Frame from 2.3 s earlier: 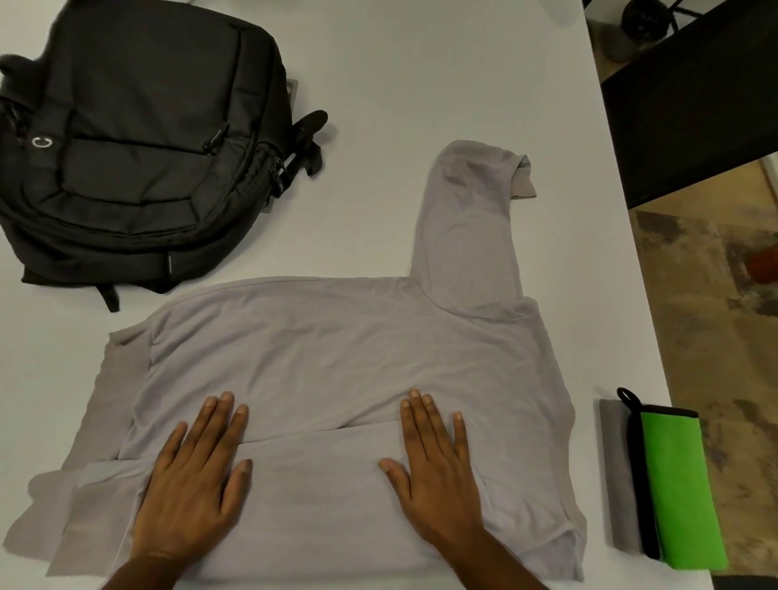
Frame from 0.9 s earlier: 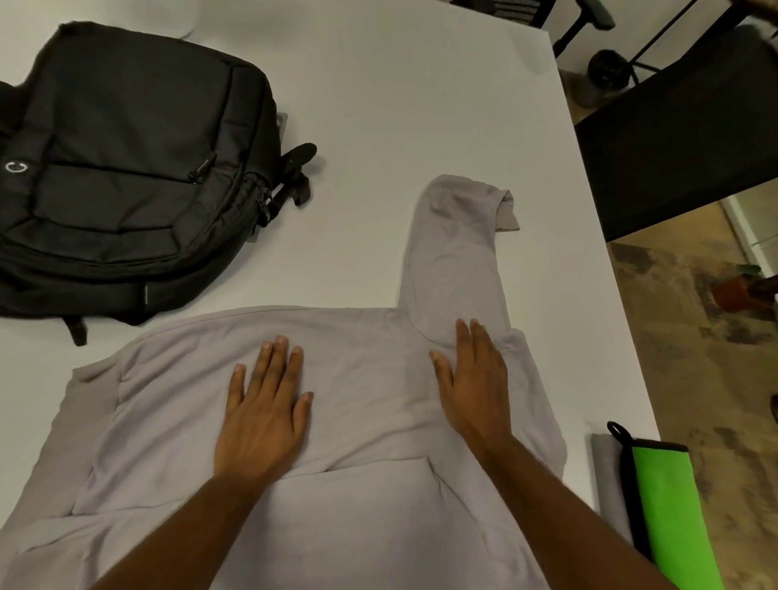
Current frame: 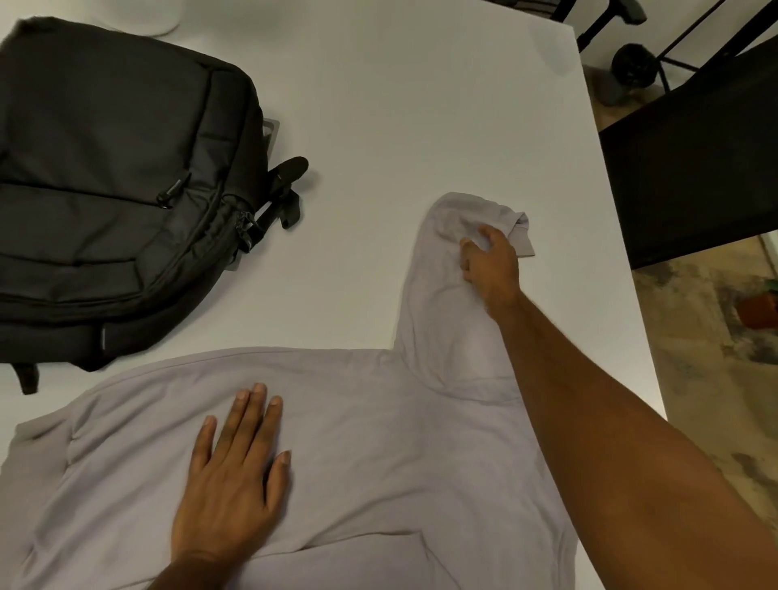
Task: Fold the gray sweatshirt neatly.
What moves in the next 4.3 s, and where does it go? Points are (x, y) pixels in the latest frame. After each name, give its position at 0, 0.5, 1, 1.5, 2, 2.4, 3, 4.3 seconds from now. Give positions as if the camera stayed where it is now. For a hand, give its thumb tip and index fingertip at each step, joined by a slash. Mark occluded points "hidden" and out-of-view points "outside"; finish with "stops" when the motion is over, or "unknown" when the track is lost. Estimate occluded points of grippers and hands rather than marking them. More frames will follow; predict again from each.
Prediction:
gray sweatshirt: (328, 487) (279, 559) (282, 582) outside outside outside outside outside
left hand: (280, 456)/(268, 400) (281, 453)/(270, 399) (232, 444)/(228, 399) (140, 423)/(142, 386) (62, 541)/(64, 523) (11, 581)/outside (16, 498)/(3, 493) (64, 555)/(75, 502)
right hand: (463, 238)/(478, 229) (494, 313)/(507, 296) outside outside outside outside (541, 493)/(529, 494) (525, 541)/(529, 560)

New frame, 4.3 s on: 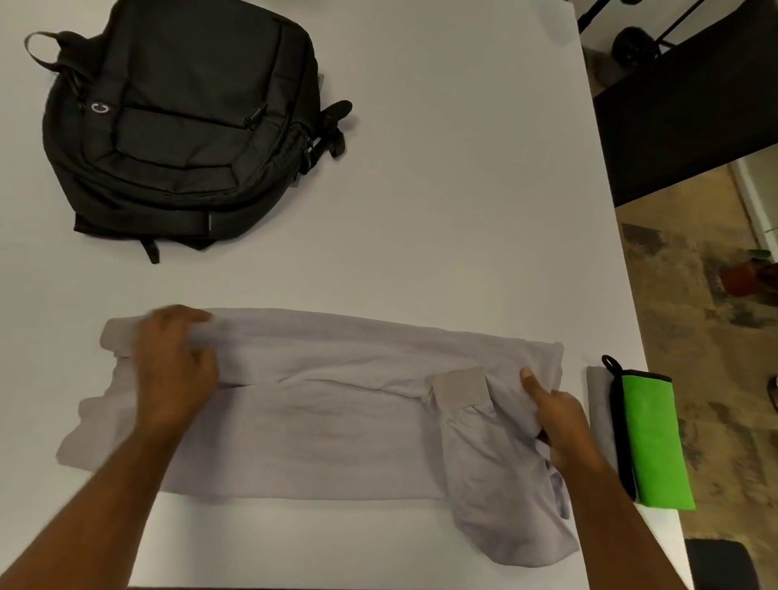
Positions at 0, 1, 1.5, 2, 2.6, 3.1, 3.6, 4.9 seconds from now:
left hand: (203, 352)/(209, 318) (244, 362)/(253, 345) (294, 357)/(300, 351) (260, 338)/(240, 295) (261, 339)/(228, 300) (288, 338)/(257, 303) (472, 422)/(507, 391) (261, 403)/(269, 393)
right hand: (521, 372)/(523, 393) (517, 417)/(541, 407) (471, 366)/(479, 348) (441, 352)/(466, 320) (511, 360)/(539, 336) (500, 397)/(508, 381) (489, 424)/(489, 413) (524, 464)/(522, 442)

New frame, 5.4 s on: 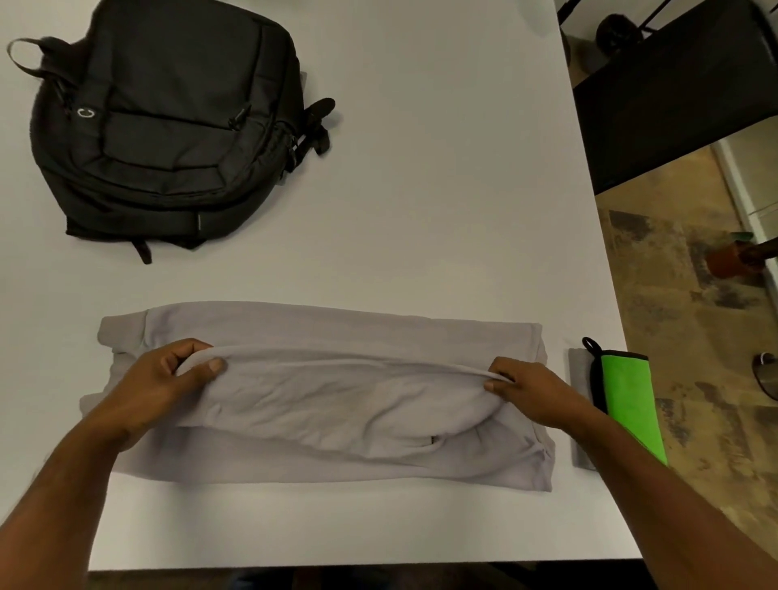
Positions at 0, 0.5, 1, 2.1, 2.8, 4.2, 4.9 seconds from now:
left hand: (225, 359)/(226, 367) (203, 345)/(190, 348) (191, 329)/(159, 343) (426, 373)/(418, 401) (411, 413)/(409, 399) (382, 406)/(380, 436) (319, 399)/(319, 432)
right hand: (487, 383)/(497, 391) (487, 354)/(499, 368) (498, 342)/(513, 354) (501, 337)/(500, 336) (501, 322)/(505, 333) (509, 330)/(510, 335) (458, 331)/(457, 330)

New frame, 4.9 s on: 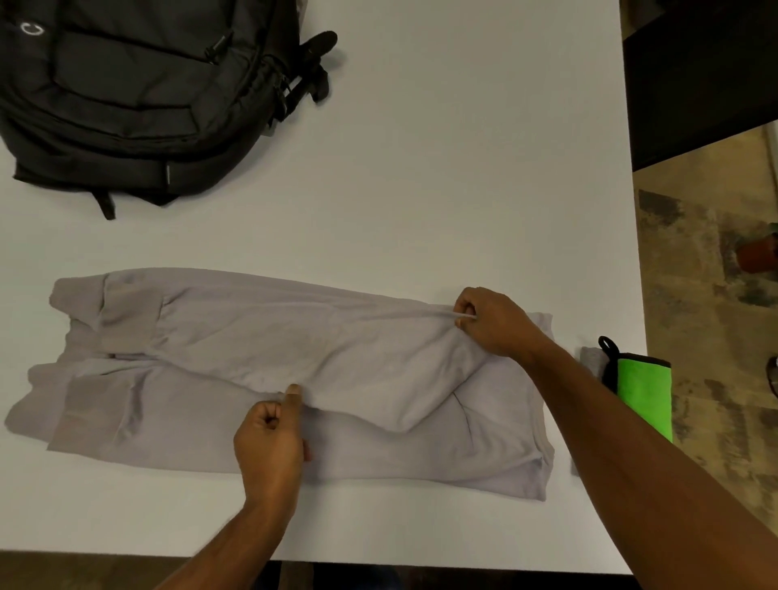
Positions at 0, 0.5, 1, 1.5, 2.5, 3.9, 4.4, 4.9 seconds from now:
gray sweatshirt: (298, 381) (305, 387) (286, 392) (279, 384) (296, 386) stops
left hand: (295, 388)/(293, 423) (132, 287)/(121, 265) (132, 278)/(123, 272) (158, 285)/(162, 262) (240, 318)/(218, 267) (237, 321)/(211, 272) (226, 332)/(211, 286) (194, 353)/(177, 305)
right hand: (459, 319)/(458, 318) (423, 314)/(429, 315) (429, 311)/(434, 319) (403, 323)/(410, 301) (498, 327)/(517, 311) (404, 345)/(436, 308) (372, 333)/(418, 296) (278, 357)/(305, 307)

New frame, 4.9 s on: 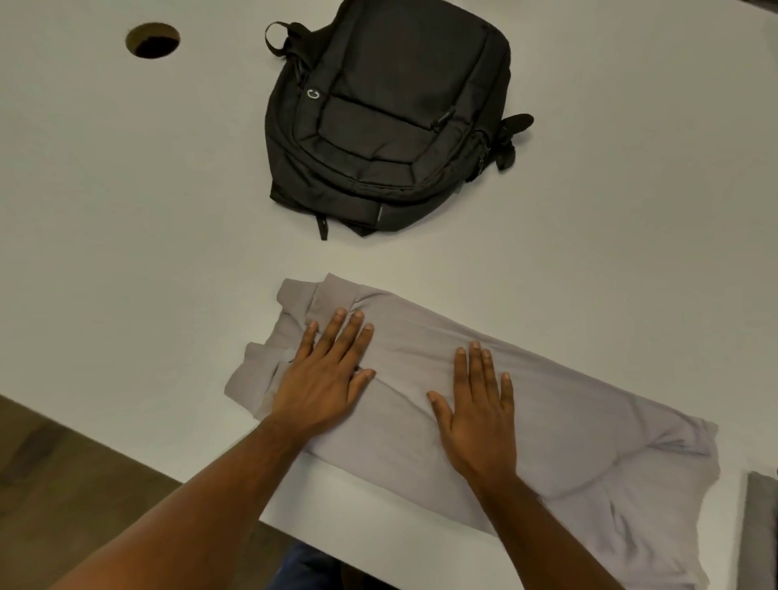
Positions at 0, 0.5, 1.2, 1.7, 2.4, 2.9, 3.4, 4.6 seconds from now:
gray sweatshirt: (474, 426) (460, 423) (451, 418) (473, 427) (548, 459) (536, 457) (534, 458) (552, 458)
left hand: (370, 368)/(364, 322) (319, 319)/(280, 288) (328, 319)/(293, 315) (343, 314)/(323, 300) (466, 358)/(460, 339) (430, 337)/(415, 319) (460, 406)/(464, 375) (499, 430)/(503, 379)
right hand: (439, 391)/(468, 351) (393, 383)/(416, 343) (380, 367)/(411, 336) (426, 379)/(459, 348) (442, 435)/(437, 424) (415, 454)/(430, 459) (472, 399)/(441, 392) (535, 433)/(552, 390)

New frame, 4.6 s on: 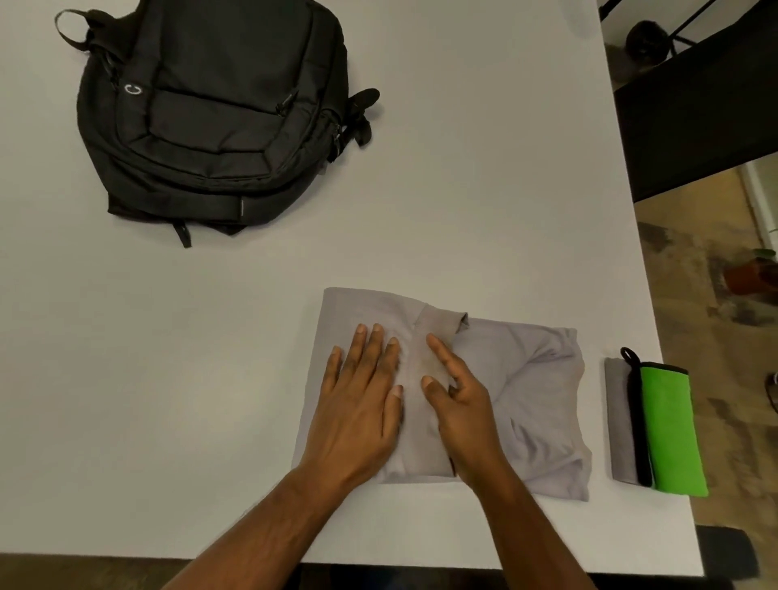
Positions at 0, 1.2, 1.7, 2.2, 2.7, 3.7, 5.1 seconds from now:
left hand: (394, 386)/(389, 339) (367, 392)/(350, 348) (382, 369)/(374, 326) (378, 386)/(367, 342) (370, 401)/(368, 357) (420, 372)/(433, 333) (507, 407)/(516, 371)
right hand: (428, 378)/(433, 336) (433, 367)/(436, 344) (396, 362)/(407, 327) (393, 358)/(409, 324) (393, 344)/(420, 311) (479, 411)/(504, 383) (568, 441)/(581, 460)

